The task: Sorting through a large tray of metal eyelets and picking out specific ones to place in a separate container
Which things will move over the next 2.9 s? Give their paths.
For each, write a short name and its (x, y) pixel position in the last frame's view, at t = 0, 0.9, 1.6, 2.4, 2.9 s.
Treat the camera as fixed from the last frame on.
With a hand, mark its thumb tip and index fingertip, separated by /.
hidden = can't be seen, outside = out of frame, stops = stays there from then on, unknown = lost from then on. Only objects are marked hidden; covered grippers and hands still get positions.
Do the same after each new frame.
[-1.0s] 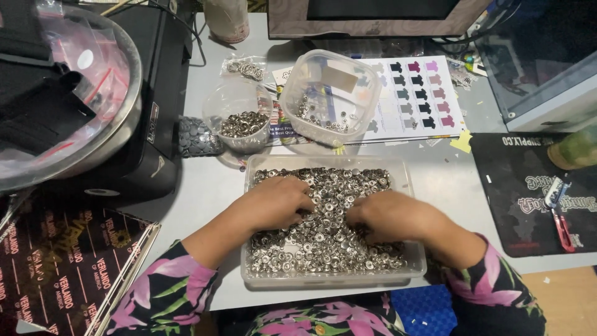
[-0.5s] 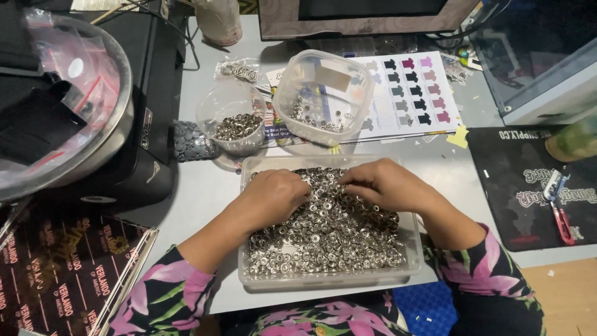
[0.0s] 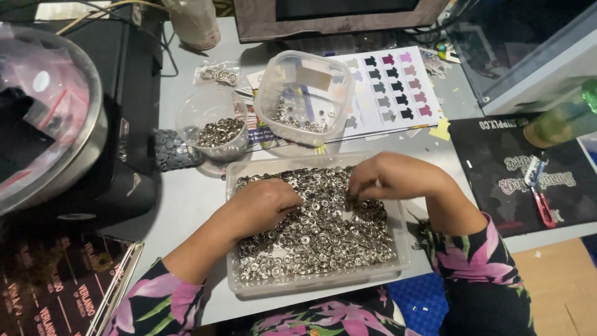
left hand: (289, 204)/(298, 208) (279, 199)/(284, 192) (285, 202)/(305, 198) (289, 192)/(308, 173) (298, 204)/(308, 189)
right hand: (360, 197)/(350, 197) (363, 172)/(350, 174) (339, 187)/(329, 188) (364, 189)/(358, 190) (351, 198)/(352, 208)

